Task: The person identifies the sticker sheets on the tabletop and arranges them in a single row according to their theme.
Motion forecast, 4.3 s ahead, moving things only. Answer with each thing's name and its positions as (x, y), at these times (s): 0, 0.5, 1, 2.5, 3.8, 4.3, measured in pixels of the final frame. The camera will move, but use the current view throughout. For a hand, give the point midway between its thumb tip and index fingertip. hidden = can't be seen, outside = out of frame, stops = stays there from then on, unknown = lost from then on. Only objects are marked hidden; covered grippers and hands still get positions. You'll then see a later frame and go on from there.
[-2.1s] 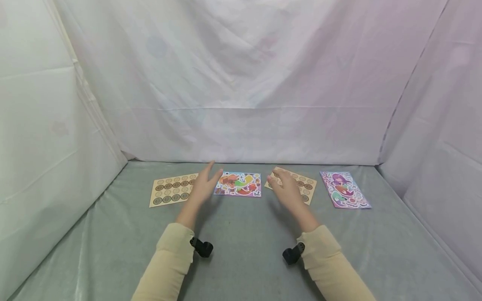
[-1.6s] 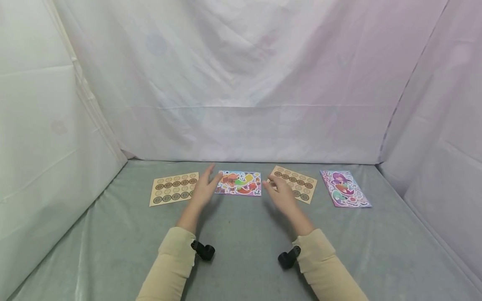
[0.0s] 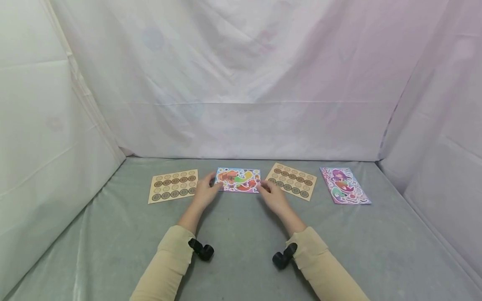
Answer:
right hand: (260, 184) (258, 184) (259, 183) (268, 182) stops

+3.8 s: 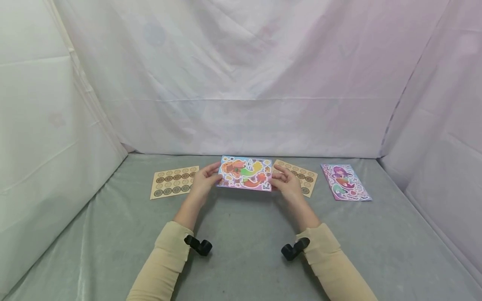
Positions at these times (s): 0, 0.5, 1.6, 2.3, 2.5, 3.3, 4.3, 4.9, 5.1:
orange-haired mermaid sticker sheet: (246, 173) (243, 177) (246, 178) (247, 176) (247, 175) (243, 176) (241, 187) (242, 194) (240, 194)
right hand: (273, 173) (272, 176) (271, 181) (271, 180) (272, 180) (263, 184) (266, 182) (261, 188) (259, 190)

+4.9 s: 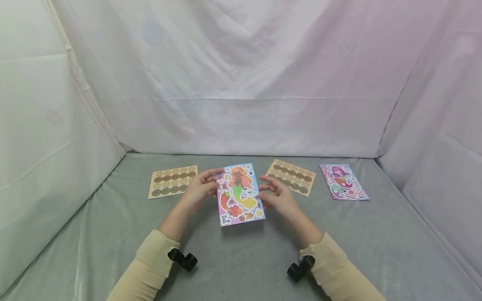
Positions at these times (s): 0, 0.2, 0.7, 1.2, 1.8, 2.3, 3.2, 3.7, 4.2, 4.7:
orange-haired mermaid sticker sheet: (240, 193) (239, 194) (235, 191) (229, 194) (222, 200) (217, 208) (212, 215) (210, 217) stops
left hand: (221, 179) (221, 179) (216, 173) (210, 176) (203, 183) (197, 190) (193, 200) (192, 203) stops
right hand: (259, 187) (257, 189) (254, 191) (250, 193) (243, 199) (237, 206) (231, 215) (229, 217) (229, 219) (227, 221)

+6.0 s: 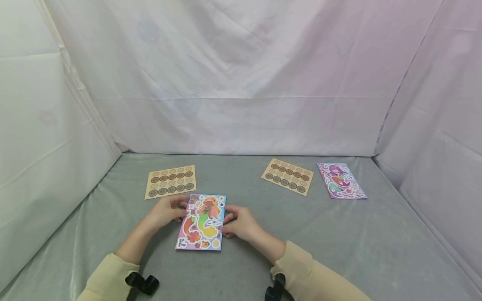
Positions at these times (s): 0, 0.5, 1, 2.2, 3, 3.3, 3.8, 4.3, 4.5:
left hand: (188, 207) (187, 208) (186, 210) (189, 211) (195, 196) (199, 190) (207, 183) (221, 180) (227, 181)
right hand: (221, 220) (219, 219) (219, 221) (219, 222) (225, 213) (230, 207) (242, 197) (259, 187) (267, 184)

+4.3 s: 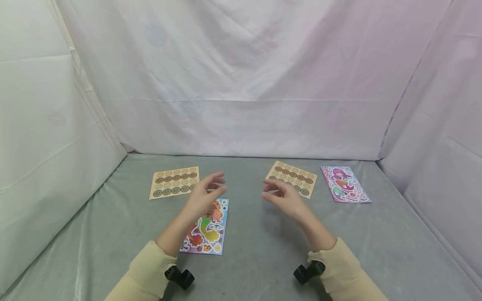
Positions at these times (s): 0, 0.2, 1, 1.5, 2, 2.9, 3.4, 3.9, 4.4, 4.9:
left hand: (225, 181) (231, 182) (254, 186) (270, 188) (283, 188) (308, 188) (317, 190) (326, 191) (333, 190) (338, 192)
right hand: (263, 189) (271, 186) (296, 178) (311, 173) (329, 170) (354, 172) (365, 178) (371, 180) (372, 184) (372, 186)

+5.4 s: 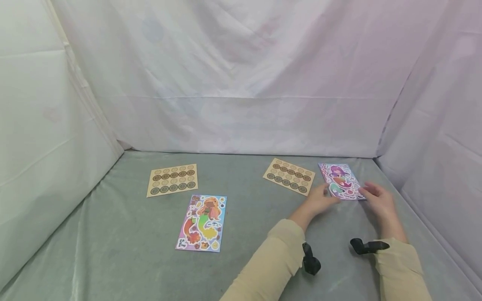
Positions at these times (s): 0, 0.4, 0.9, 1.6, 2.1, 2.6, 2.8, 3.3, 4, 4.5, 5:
purple-haired mermaid sticker sheet: (342, 181) (342, 181) (342, 182) (343, 182) (345, 184) (342, 183) (342, 182) (342, 179) (340, 175) (340, 170) (339, 164)
right hand: (367, 185) (367, 185) (367, 186) (369, 191) (367, 192) (362, 191) (363, 191) (361, 189) (362, 184) (361, 177) (360, 173)

